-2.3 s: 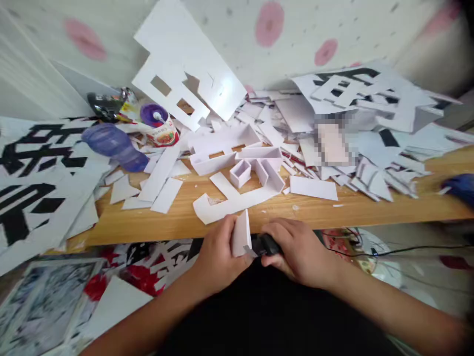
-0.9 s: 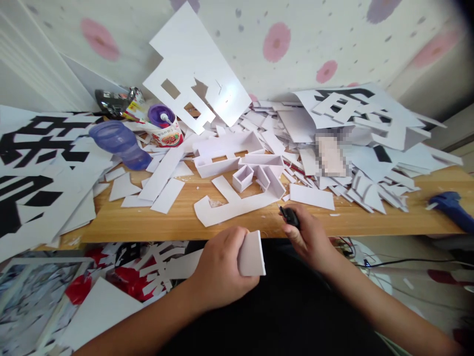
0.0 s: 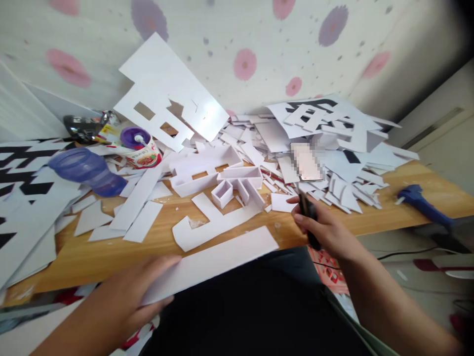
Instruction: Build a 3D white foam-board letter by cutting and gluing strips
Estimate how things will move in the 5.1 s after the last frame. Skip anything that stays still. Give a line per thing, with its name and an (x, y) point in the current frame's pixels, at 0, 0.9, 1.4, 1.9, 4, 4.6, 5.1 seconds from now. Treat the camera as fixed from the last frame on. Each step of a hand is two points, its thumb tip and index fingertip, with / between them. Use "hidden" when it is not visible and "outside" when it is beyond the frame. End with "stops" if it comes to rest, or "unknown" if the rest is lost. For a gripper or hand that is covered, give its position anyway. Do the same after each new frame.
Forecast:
white foam-board strip: (189, 273) (212, 230) (218, 228) (199, 240) (169, 256) stops
black utility knife: (309, 218) (322, 201) (322, 201) (322, 201) (331, 232) (233, 274) (206, 276)
right hand: (292, 214)/(287, 202) (260, 200)/(260, 207) (261, 199)/(262, 206) (263, 203)/(267, 211) (355, 231)/(320, 206) (220, 272)/(215, 257) (190, 277)/(188, 271)

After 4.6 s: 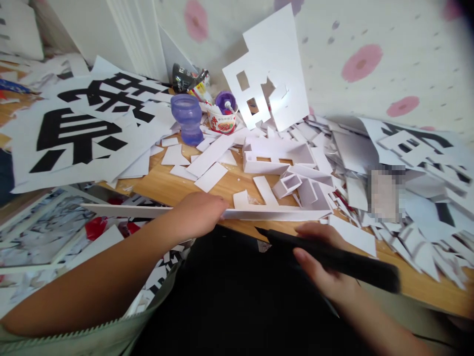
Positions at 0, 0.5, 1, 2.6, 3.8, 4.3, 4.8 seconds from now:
white foam-board strip: (228, 214) (228, 213) (230, 213) (281, 239) (303, 244) (290, 218) (280, 196)
black utility knife: (333, 259) (282, 247) (279, 245) (401, 236) stops
left hand: (223, 215)/(220, 219) (220, 216)/(222, 219) (217, 218)/(221, 219) (258, 265)/(255, 232) (306, 232)/(293, 229) unknown
right hand: (295, 249)/(297, 235) (257, 239)/(260, 233) (254, 237)/(256, 231) (403, 261)/(449, 236) (326, 267)/(319, 228) outside outside

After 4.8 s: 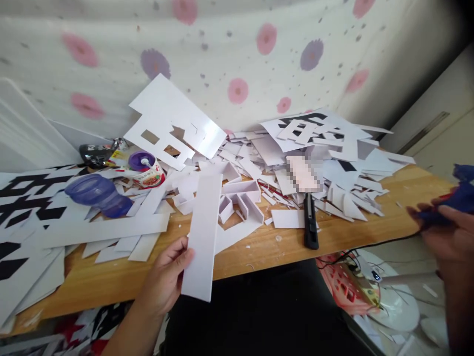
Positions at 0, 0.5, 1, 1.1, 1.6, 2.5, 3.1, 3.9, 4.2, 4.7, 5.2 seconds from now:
white foam-board strip: (203, 235) (221, 261) (220, 261) (219, 262) (219, 264) (219, 265) (219, 263) (215, 266) (214, 265) (211, 263) (211, 263)
blue hot glue gun: (453, 203) (294, 224) (292, 230) (292, 230) (286, 230) (287, 233) (285, 237) (280, 246) (277, 249) (271, 255) (265, 260)
left hand: (197, 248)/(196, 250) (210, 267)/(214, 274) (211, 268)/(218, 273) (210, 269)/(218, 274) (211, 269)/(218, 275) (210, 270)/(216, 280) (210, 268)/(214, 280) (207, 270)/(212, 280) (206, 270)/(211, 278) (203, 271)/(208, 277) (200, 272)/(207, 276)
right hand: (433, 210)/(412, 195) (278, 245)/(271, 234) (271, 245)/(270, 240) (270, 243)/(269, 241) (267, 245)/(270, 244) (266, 247)/(270, 246) (264, 252)/(268, 253) (263, 258)/(270, 264) (260, 261)/(268, 266) (256, 265)/(266, 276) (251, 269)/(262, 277)

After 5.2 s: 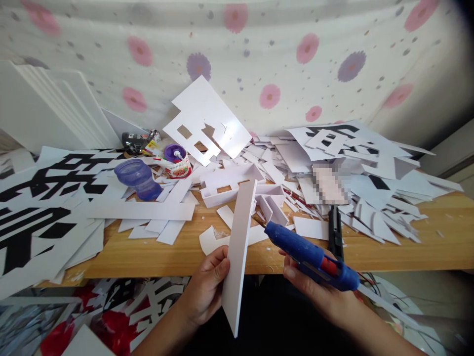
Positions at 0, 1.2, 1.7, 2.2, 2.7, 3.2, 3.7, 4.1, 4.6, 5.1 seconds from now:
white foam-board strip: (239, 254) (233, 243) (231, 243) (228, 239) (224, 234) (218, 229) (213, 220) (212, 218) (207, 212) (200, 206)
blue hot glue gun: (311, 257) (306, 267) (303, 264) (300, 267) (294, 271) (292, 276) (287, 269) (284, 266) (284, 270) (283, 274)
left hand: (231, 260)/(234, 265) (226, 255)/(228, 259) (225, 254)/(227, 256) (223, 252)/(225, 253) (221, 250)/(222, 249) (216, 246)/(219, 246) (211, 239)/(214, 239) (211, 233)/(213, 232) (207, 232)/(210, 227) (202, 228)/(204, 226)
right hand: (284, 265)/(293, 276) (280, 275)/(287, 285) (278, 272)/(286, 286) (276, 278)/(288, 292) (273, 281)/(287, 297) (271, 285)/(288, 295) (268, 284)/(284, 294) (266, 277)/(278, 289) (265, 282)/(284, 293) (265, 288)/(285, 296)

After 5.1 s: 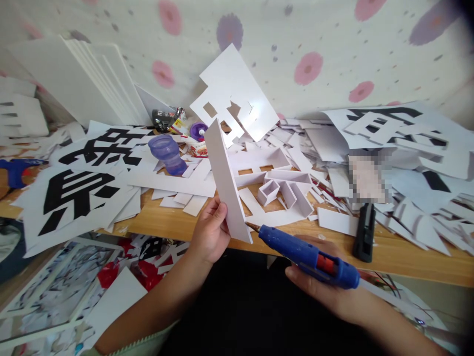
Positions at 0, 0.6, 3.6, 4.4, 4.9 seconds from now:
white foam-board strip: (227, 182) (220, 180) (266, 194) (245, 217) (237, 211)
blue hot glue gun: (308, 257) (311, 258) outside (394, 241) (383, 242)
left hand: (228, 203)/(229, 202) (223, 201)/(224, 200) (239, 185)/(229, 188) (213, 205)/(208, 213) (205, 200)/(201, 209)
right hand: (288, 266)/(308, 277) (287, 271)/(290, 274) outside/(425, 266) (364, 265)/(351, 257) (362, 266)/(349, 263)

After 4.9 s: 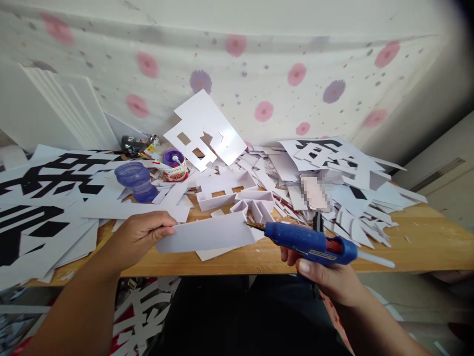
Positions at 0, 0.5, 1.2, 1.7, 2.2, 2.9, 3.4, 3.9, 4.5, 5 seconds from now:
white foam-board strip: (207, 233) (204, 235) (204, 232) (200, 229) (199, 229) hidden hidden (237, 234) (243, 234) (241, 238)
blue hot glue gun: (311, 243) (304, 235) (308, 239) (308, 243) (310, 249) (319, 256) (468, 237) (439, 245) stops
left hand: (176, 226)/(172, 236) (171, 228)/(167, 237) (172, 224)/(169, 233) (166, 223)/(162, 232) (165, 221)/(164, 229) unknown
right hand: (298, 265)/(294, 266) (291, 254)/(284, 258) (294, 260)/(291, 263) (294, 267)/(294, 267) (298, 273)/(295, 265) (319, 276)/(309, 264) (456, 229)/(456, 223) (356, 210)/(345, 198) (270, 221)/(267, 226) (272, 222)/(270, 226)

